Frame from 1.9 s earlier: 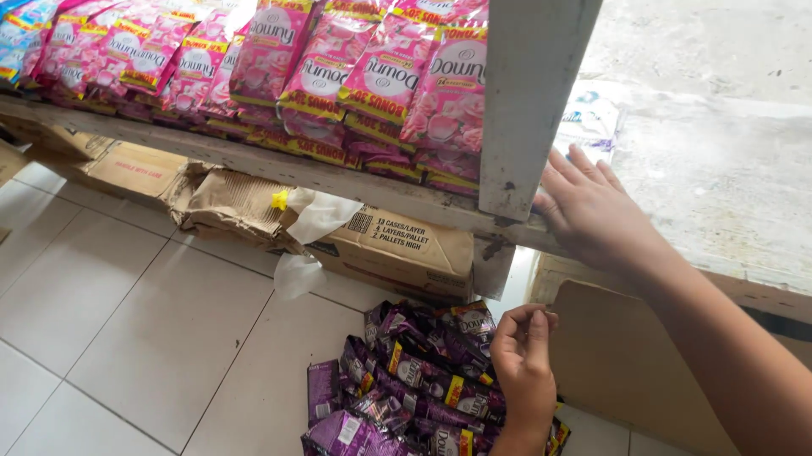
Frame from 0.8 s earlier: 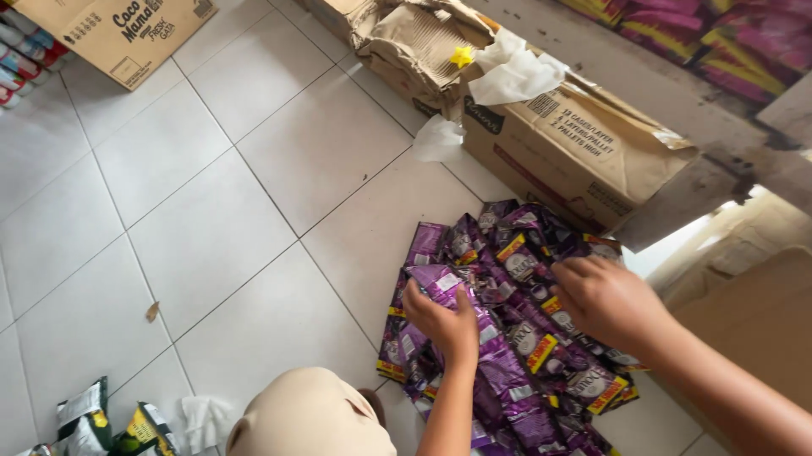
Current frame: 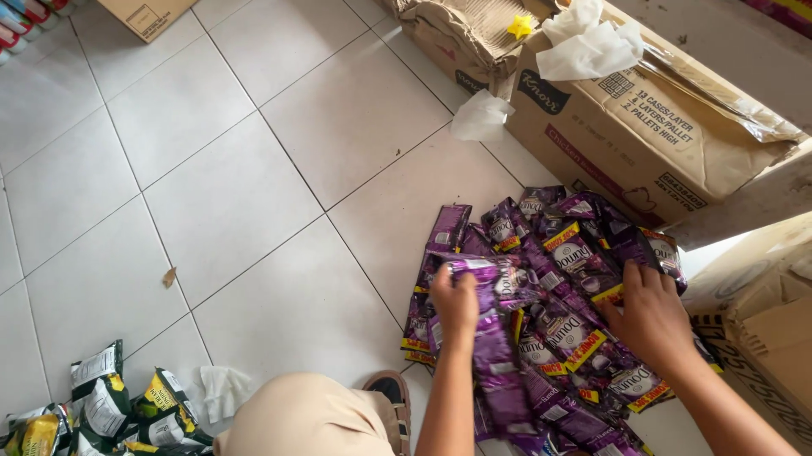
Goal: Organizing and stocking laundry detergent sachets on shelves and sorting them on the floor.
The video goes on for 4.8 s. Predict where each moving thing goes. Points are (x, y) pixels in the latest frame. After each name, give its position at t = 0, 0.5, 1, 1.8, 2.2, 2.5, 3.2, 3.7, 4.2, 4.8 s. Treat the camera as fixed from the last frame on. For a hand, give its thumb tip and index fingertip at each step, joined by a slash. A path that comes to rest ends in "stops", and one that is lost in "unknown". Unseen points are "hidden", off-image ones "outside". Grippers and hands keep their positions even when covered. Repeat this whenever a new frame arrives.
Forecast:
white and purple Champion sachet strip: hidden hidden hidden hidden hidden (580, 225) (578, 227) (580, 225) (632, 233) (653, 354)
purple Downy sachet strip: (488, 323) (478, 281) (478, 300) (444, 280) (442, 286) (421, 304) stops
left hand: (469, 279)/(453, 265) (542, 295)/(472, 273) (456, 278)/(426, 259) (530, 295)/(466, 271) (540, 285)/(451, 267) (606, 310)/(586, 264) (600, 355)/(581, 348) (608, 359)/(584, 350) (609, 323)/(608, 315) (600, 268)/(658, 297)
right hand: (600, 302)/(625, 262) (537, 369)/(537, 356) (609, 310)/(647, 298) (538, 343)/(544, 294) (583, 309)/(614, 286) (552, 358)/(560, 325) (567, 260)/(569, 251) (585, 265)/(574, 255) (635, 284)/(628, 270) (652, 443)/(618, 434)

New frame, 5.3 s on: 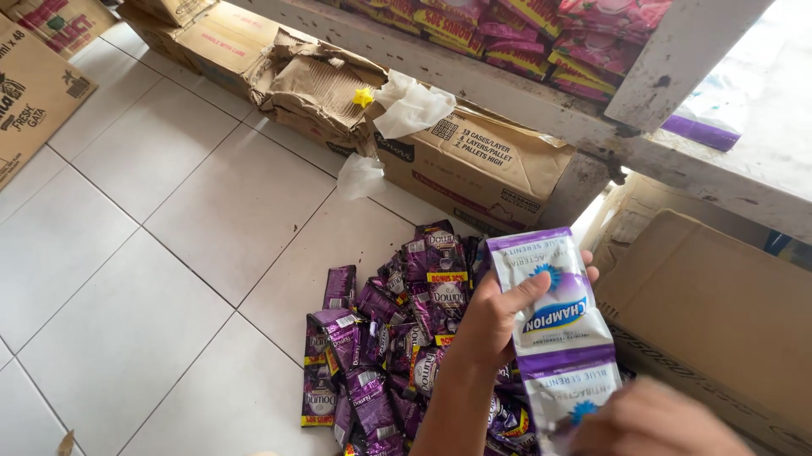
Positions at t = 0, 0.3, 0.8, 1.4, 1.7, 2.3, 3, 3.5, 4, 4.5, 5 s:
white and purple Champion sachet strip: (561, 345) (600, 342) (622, 309) (587, 296) (578, 289) (598, 315) (539, 355) (532, 329) (611, 338) (579, 324) (556, 296)
left hand: (549, 276)/(572, 248) (611, 357)/(633, 330) (592, 333)/(595, 305) (555, 293)/(562, 288) (559, 295)/(561, 291) (489, 273)/(528, 313) (504, 277)/(513, 263) (507, 274)/(546, 255) (580, 424)/(593, 315) (567, 329)/(570, 289) (548, 297)/(547, 272)
right hand: (611, 442)/(592, 417) (665, 303)/(615, 308) (649, 344)/(642, 303) (624, 326)/(598, 295) (607, 313)/(646, 275) (689, 340)/(674, 301) outside outside (650, 326)/(653, 305) (608, 322)/(614, 279) (573, 364)/(579, 305)

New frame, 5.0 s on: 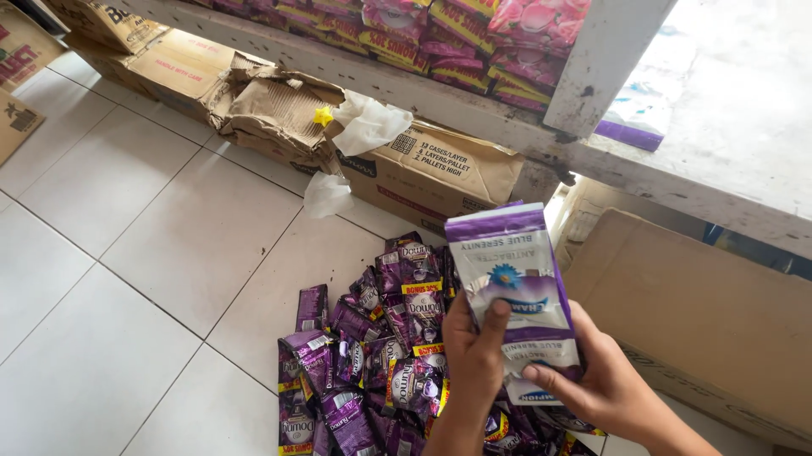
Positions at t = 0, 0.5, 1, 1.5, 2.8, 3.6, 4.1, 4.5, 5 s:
white and purple Champion sachet strip: (514, 301) (665, 249) (710, 101) (678, 74) (641, 117) stops
white and purple Champion sachet strip: hidden hidden hidden hidden hidden hidden hidden (461, 283) (485, 336)
left hand: (503, 304)/(503, 280) (643, 213)/(643, 191) (717, 141)/(665, 103) (625, 139)/(609, 128) (600, 200)/(602, 169) (477, 272)/(481, 265) (469, 274)/(466, 269) (465, 306)/(465, 302) (538, 392)/(529, 378)
right hand: (533, 364)/(535, 308) (660, 303)/(666, 257) (726, 91)/(726, 68) (677, 114)/(717, 59) (648, 167)/(650, 127) (472, 352)/(472, 319) (471, 354)/(471, 322) (483, 349)/(484, 327) (496, 344)/(497, 350)

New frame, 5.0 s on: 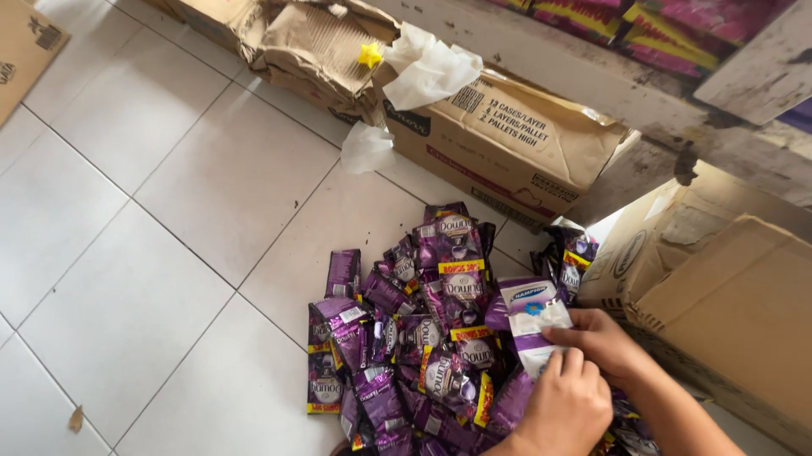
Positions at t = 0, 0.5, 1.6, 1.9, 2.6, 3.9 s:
white and purple Champion sachet strip: (535, 323) (644, 296) (630, 297) (596, 297) (692, 328) (634, 318)
left hand: (598, 397)/(588, 380) (553, 342)/(542, 308) (597, 354)/(591, 334) (570, 322)/(568, 322) (680, 391)/(643, 303) (601, 326)/(612, 305)
right hand: (545, 332)/(545, 338) (676, 315)/(664, 286) (649, 311)/(630, 295) (616, 343)/(653, 265) (809, 314)/(798, 313) (724, 304)/(698, 247)

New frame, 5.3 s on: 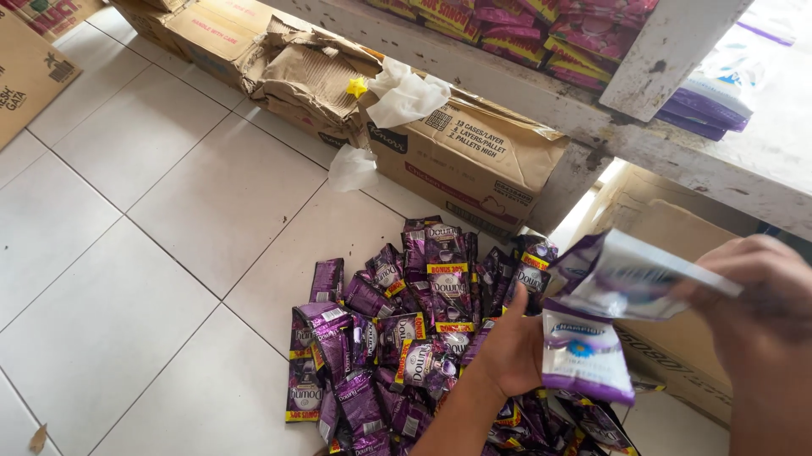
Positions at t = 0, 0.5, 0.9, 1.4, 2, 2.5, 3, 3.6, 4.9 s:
white and purple Champion sachet strip: (603, 310) (521, 315) (546, 307) (583, 326) outside outside outside outside (788, 130)
left hand: (516, 284)/(590, 314) (514, 308)/(526, 289) (536, 308)/(536, 285) (569, 307)/(559, 283) (745, 374)/(711, 273) outside/(806, 120) outside (808, 223)/(806, 157) (481, 315)/(471, 279)
right hand: (674, 291)/(688, 294) (626, 441)/(592, 404) (577, 337)/(585, 276) (582, 347)/(588, 302) (773, 256)/(772, 232) outside (800, 71)/outside outside (495, 432)/(487, 356)

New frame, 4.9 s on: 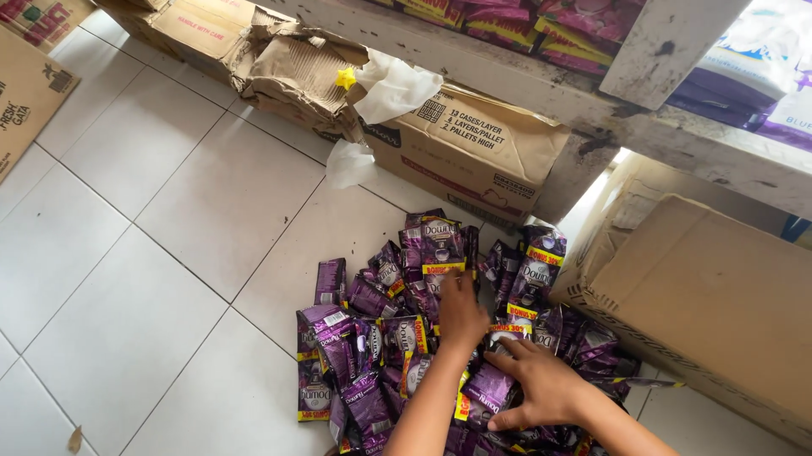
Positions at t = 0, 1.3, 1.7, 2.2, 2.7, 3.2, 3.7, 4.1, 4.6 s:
purple Downy sachet strip: (492, 380) (509, 316) (537, 286) (566, 267) (520, 322) (556, 278) (687, 274) (610, 359) (594, 321)
left hand: (481, 306)/(469, 269) (462, 300)/(450, 274) (514, 320)/(517, 321) (518, 320)/(530, 298) (470, 274)/(511, 265) (540, 303)/(555, 278) (507, 280)/(532, 340) (519, 281)/(546, 266) (491, 269)/(556, 267)
right hand: (494, 428)/(487, 349) (546, 279)/(546, 256) (595, 274)/(610, 243) (672, 288)/(675, 238) (589, 424)/(548, 405) (551, 335)/(544, 312) (697, 275)/(704, 250) (707, 379)/(675, 339) (628, 329)/(613, 308)

